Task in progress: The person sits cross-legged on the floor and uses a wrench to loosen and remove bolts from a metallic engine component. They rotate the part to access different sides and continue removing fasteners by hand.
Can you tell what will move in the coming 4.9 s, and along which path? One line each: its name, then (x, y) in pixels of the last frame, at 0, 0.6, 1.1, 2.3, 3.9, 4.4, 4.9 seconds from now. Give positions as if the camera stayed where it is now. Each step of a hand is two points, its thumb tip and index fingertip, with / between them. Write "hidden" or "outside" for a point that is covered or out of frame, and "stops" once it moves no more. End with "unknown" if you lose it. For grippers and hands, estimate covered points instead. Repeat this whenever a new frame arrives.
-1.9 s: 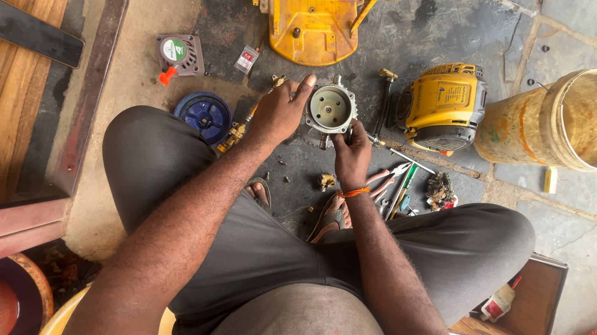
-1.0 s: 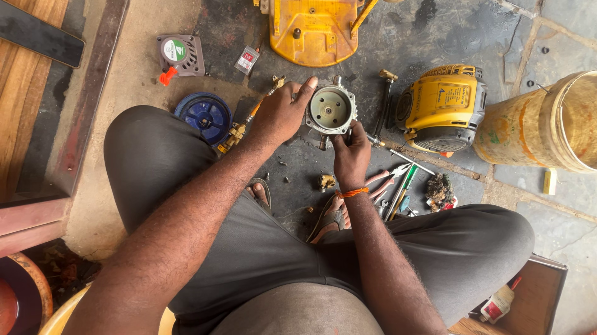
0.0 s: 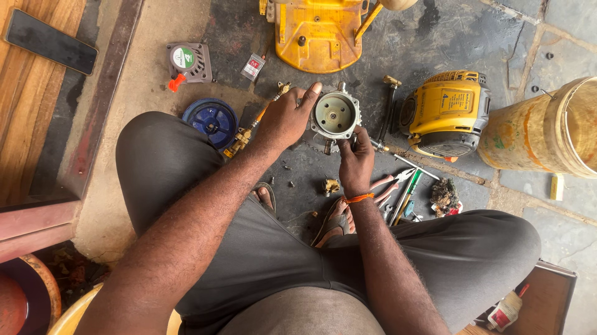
left hand: (317, 87)/(306, 100) (317, 89)/(306, 101) (318, 90)/(305, 100) (317, 91)/(306, 100) (316, 110)/(325, 131) (287, 111)/(296, 97) (309, 91)/(313, 117)
right hand: (339, 136)/(340, 128) (339, 136)/(341, 127) (333, 138)/(343, 129) (339, 134)/(342, 128) (406, 135)/(398, 138) (361, 163)/(360, 153) (458, 122)/(449, 114)

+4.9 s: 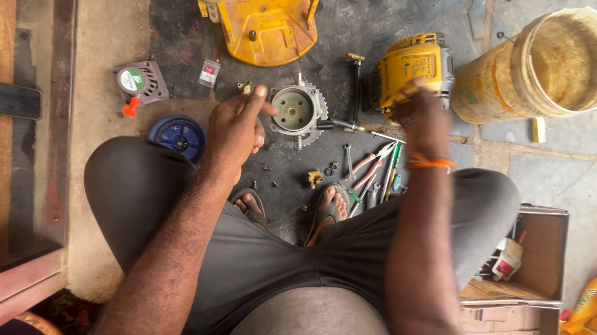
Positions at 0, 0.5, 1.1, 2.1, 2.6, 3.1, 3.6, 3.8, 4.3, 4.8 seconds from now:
silver clutch drum housing: (293, 110) (293, 110) (294, 108) (296, 111) (295, 111) (295, 113) (292, 108) (293, 112) (296, 100) (266, 67)
long flat metal pry bar: hidden hidden hidden (513, 220) (351, 218) (349, 220) (346, 215) (345, 214) (349, 213) (391, 208)
left hand: (261, 91)/(272, 116) (251, 83)/(262, 94) (291, 145)/(274, 78) (303, 145)/(275, 92) (301, 142)/(277, 91) (302, 144)/(274, 96) (301, 138)/(270, 90) (303, 139)/(272, 95) (304, 131)/(271, 78) (274, 85)/(255, 78)
right hand: (424, 88)/(415, 81) (393, 175)/(396, 170) (372, 197)/(376, 197) (525, 205)/(492, 195) (355, 220)/(339, 217) (353, 220)/(337, 215) (350, 219)/(333, 212) (350, 219)/(332, 213) (355, 215)/(339, 208) (406, 205)/(379, 203)

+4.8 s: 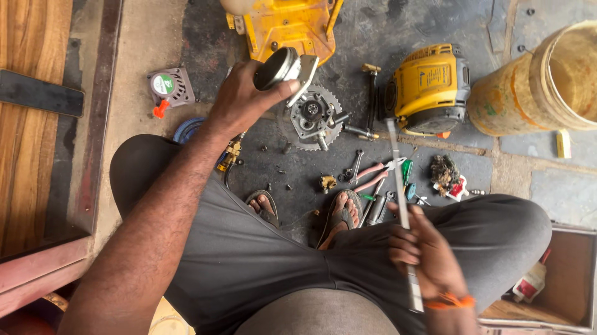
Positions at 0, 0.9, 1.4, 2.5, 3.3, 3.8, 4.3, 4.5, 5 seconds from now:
silver clutch drum housing: (285, 73) (274, 94) (278, 93) (262, 76) (260, 80) (273, 81) stops
left hand: (291, 89)/(275, 83) (233, 92)/(269, 86) (240, 88)/(279, 89) (234, 74)/(262, 85) (239, 78)/(263, 89) (258, 83)/(276, 96) (253, 81)/(272, 88) (258, 80)/(276, 89) (258, 80)/(276, 92)
right hand: (418, 211)/(391, 209) (448, 181)/(446, 184) (435, 179)/(433, 183) (316, 119)/(317, 99) (318, 118)/(319, 102) (315, 123)/(319, 99) (317, 125)/(317, 98) (312, 121)/(321, 98) (311, 120)/(327, 102)

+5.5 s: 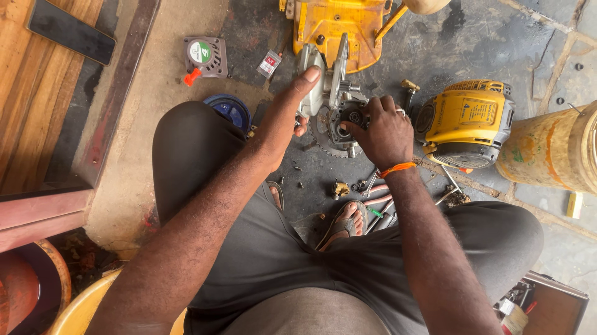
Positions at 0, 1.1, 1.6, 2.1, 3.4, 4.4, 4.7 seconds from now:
silver clutch drum housing: (323, 76) (340, 70) (339, 69) (343, 67) (328, 82) (338, 88) (341, 98)
left hand: (311, 75)/(317, 87) (329, 71)/(345, 75) (329, 70)/(346, 79) (334, 66)/(350, 90) (311, 78)/(320, 109) (305, 80)/(333, 95) (300, 79)/(340, 95)
right hand: (343, 128)/(368, 110) (357, 126)/(365, 101) (355, 126)/(372, 102) (358, 124)/(379, 106) (345, 126)/(366, 104) (345, 129)/(361, 97) (356, 125)/(369, 94)

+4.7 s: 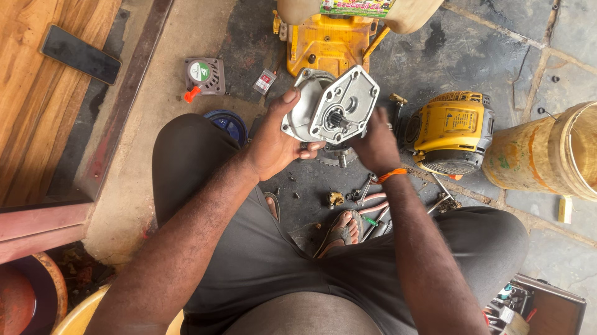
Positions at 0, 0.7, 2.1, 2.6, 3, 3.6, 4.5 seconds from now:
silver clutch drum housing: (329, 106) (320, 104) (343, 125) (347, 126) (340, 111) (346, 120) (346, 123)
left hand: (291, 90)/(328, 105) (306, 100)/(313, 118) (309, 99)/(342, 128) (313, 101)/(346, 127) (328, 120)/(331, 109) (340, 134)/(334, 112) (342, 137)/(332, 116)
right hand: (347, 135)/(358, 107) (417, 101)/(410, 104) (409, 124)/(377, 124) (415, 127)/(383, 131) (372, 137)/(361, 144) (363, 140)/(358, 143) (361, 142)/(356, 146)

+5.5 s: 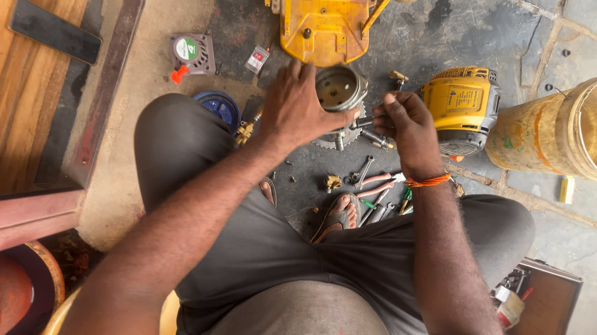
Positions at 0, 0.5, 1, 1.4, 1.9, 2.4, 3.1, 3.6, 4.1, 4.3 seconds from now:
silver clutch drum housing: (336, 91) (339, 106) (336, 109) (337, 106) (339, 112) stops
left hand: (354, 118)/(312, 69) (355, 130)/(317, 95) (346, 113)/(312, 96) (329, 94)/(313, 98) (328, 96)/(319, 104) (326, 94)/(318, 94) (329, 97)/(322, 95) (288, 71)/(288, 79) (261, 77)/(260, 88) (282, 91)/(276, 94)
right hand: (391, 98)/(384, 100) (373, 102)/(365, 104) (355, 109)/(358, 96) (358, 111)/(365, 100) (359, 111)/(371, 105) (356, 109)/(364, 103) (353, 110)/(358, 108) (482, 197)/(484, 183) (359, 232)/(362, 223) (368, 222)/(375, 215)

